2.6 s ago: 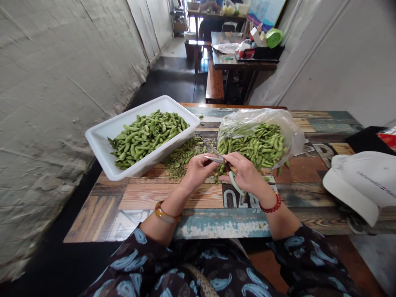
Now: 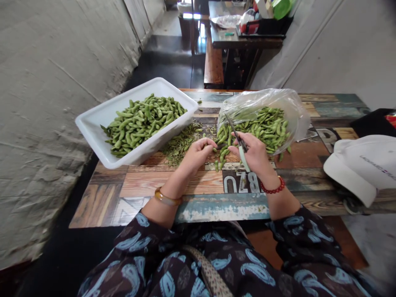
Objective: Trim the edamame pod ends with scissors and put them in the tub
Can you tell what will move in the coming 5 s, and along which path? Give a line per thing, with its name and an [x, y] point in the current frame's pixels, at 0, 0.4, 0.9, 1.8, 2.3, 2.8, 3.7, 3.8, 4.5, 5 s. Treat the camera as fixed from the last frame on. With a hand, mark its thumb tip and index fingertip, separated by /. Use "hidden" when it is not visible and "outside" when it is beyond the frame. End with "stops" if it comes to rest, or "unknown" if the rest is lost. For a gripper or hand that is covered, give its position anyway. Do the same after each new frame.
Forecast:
scissors with pale green handles: [239, 143] [236, 143] [238, 142] [226, 152] [232, 147] [227, 148] [228, 149] [228, 149] [231, 147] [233, 142]
green edamame pod: hidden [221, 153] [213, 148] [211, 147] [210, 143] [206, 142] [209, 142] [209, 142] [203, 141] hidden
left hand: [214, 149]/[215, 149] [225, 157]/[223, 157] [222, 150]/[219, 151] [221, 147]/[220, 148] [212, 140]/[208, 140] [212, 140]/[206, 139] [213, 140]/[207, 140] [213, 141]/[207, 140] [204, 138]/[199, 139] [211, 146]/[213, 143]
right hand: [229, 147]/[231, 134] [227, 148]/[228, 137] [228, 147]/[230, 135] [218, 164]/[219, 146] [222, 155]/[224, 140] [219, 161]/[221, 142] [219, 162]/[220, 143] [219, 162]/[220, 144] [221, 153]/[224, 141] [224, 150]/[226, 138]

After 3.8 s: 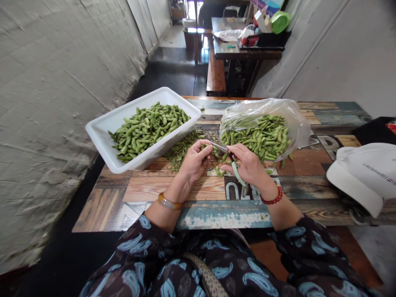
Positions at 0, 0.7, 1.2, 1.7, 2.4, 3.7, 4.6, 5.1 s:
green edamame pod: hidden hidden hidden [217, 155] [210, 150] [211, 146] [215, 148] [217, 149]
left hand: [216, 147]/[210, 146] [207, 144]/[202, 145] [213, 152]/[215, 149] [216, 155]/[217, 156] [220, 151]/[220, 152] [214, 147]/[210, 145] [219, 151]/[215, 148] [220, 152]/[217, 149]
right hand: [222, 168]/[223, 150] [224, 159]/[226, 147] [226, 157]/[229, 145] [225, 158]/[228, 145] [221, 166]/[221, 150] stops

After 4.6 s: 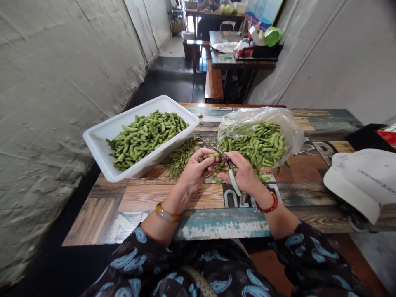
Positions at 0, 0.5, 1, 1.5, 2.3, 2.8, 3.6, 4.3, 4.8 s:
scissors with pale green handles: [228, 163] [228, 163] [237, 160] [239, 156] [232, 159] [228, 164] [231, 160] [229, 162] [236, 161]
green edamame pod: hidden hidden hidden [227, 168] [216, 155] [213, 159] [214, 153] [214, 156] [201, 163]
left hand: [218, 158]/[214, 156] [219, 159]/[215, 156] [210, 153]/[208, 152] [226, 176]/[225, 176] [220, 159]/[216, 155] [223, 161]/[220, 159] [214, 155]/[207, 153] [218, 159]/[211, 156] [209, 152]/[207, 153]
right hand: [217, 175]/[221, 156] [218, 172]/[220, 156] [226, 165]/[228, 150] [229, 160]/[232, 147] [223, 171]/[225, 152] [220, 179]/[219, 157] [221, 173]/[224, 152] [220, 175]/[221, 157] [224, 166]/[226, 152]

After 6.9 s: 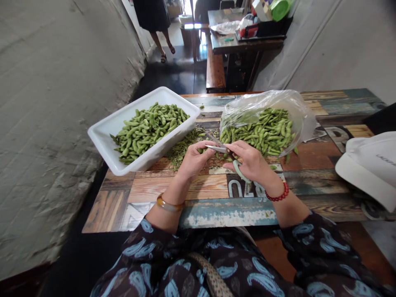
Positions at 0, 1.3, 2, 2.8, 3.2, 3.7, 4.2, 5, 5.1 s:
scissors with pale green handles: [230, 153] [235, 149] [229, 153] [240, 147] [250, 141] [260, 135] [256, 135] [229, 153] [227, 155]
green edamame pod: [210, 150] [214, 143] [217, 151] [208, 153] [145, 121] hidden hidden hidden hidden
green edamame pod: hidden hidden hidden hidden hidden hidden [230, 147] [213, 150] [212, 152]
left hand: [218, 149]/[219, 148] [213, 146]/[209, 144] [221, 150]/[216, 150] [214, 147]/[212, 148] [163, 113]/[162, 114] [215, 136]/[213, 137] [233, 150]/[230, 149] [217, 150]/[219, 149] [217, 151]/[220, 150]
right hand: [224, 166]/[221, 147] [225, 160]/[226, 142] [221, 168]/[222, 146] [228, 153]/[231, 138] [237, 144]/[239, 132] [246, 137]/[249, 126] [244, 138]/[245, 127] [223, 169]/[221, 149] [222, 170]/[219, 149]

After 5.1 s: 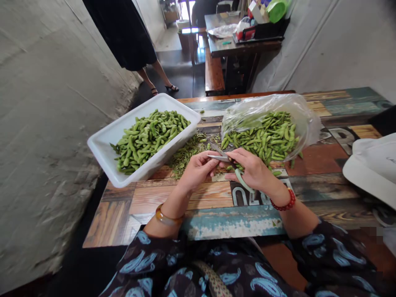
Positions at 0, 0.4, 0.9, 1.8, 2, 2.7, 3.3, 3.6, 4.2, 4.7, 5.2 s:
scissors with pale green handles: [231, 162] [230, 164] [232, 160] [231, 160] [231, 161] [240, 155] [251, 147] [248, 148] [247, 151] [236, 155] [236, 157]
green edamame pod: [215, 160] [217, 163] [217, 160] [216, 160] [217, 161] [213, 152] hidden hidden hidden hidden hidden
green edamame pod: hidden hidden hidden hidden hidden hidden hidden hidden [228, 161] [221, 153] [220, 155]
left hand: [221, 159]/[223, 157] [225, 161]/[224, 162] [223, 160]/[222, 160] [222, 161]/[217, 159] [222, 161]/[217, 159] [214, 154]/[210, 152] [231, 160]/[235, 157] [229, 163]/[229, 164] [226, 163]/[225, 163] [225, 155]/[226, 154] [225, 157]/[227, 156]
right hand: [226, 177]/[222, 156] [225, 176]/[221, 156] [226, 170]/[225, 154] [223, 176]/[224, 154] [223, 175]/[224, 155] [231, 163]/[232, 146] [239, 152]/[241, 138] [237, 155]/[240, 140] [235, 156]/[238, 142] [229, 170]/[229, 150] [230, 171]/[228, 152]

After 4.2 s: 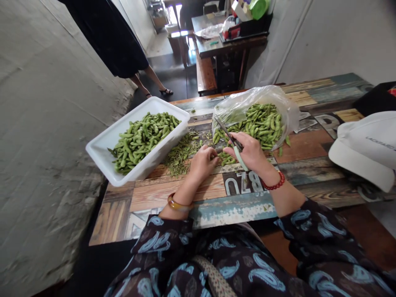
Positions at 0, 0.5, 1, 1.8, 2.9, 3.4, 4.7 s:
scissors with pale green handles: [233, 144] [224, 149] [224, 151] [231, 146] [221, 152] [224, 153] [233, 145]
green edamame pod: [218, 156] [209, 148] [209, 151] [209, 147] [205, 150] [209, 148] [216, 151]
left hand: [218, 158]/[216, 158] [213, 149]/[214, 149] [214, 151]/[216, 151] [209, 147]/[205, 148] [212, 149]/[212, 148] [212, 150]/[211, 151] [214, 148]/[214, 147]
right hand: [223, 150]/[225, 136] [219, 164]/[217, 145] [219, 165]/[216, 147] [222, 154]/[223, 140] [218, 164]/[214, 147] [219, 161]/[216, 149] [223, 153]/[224, 139]

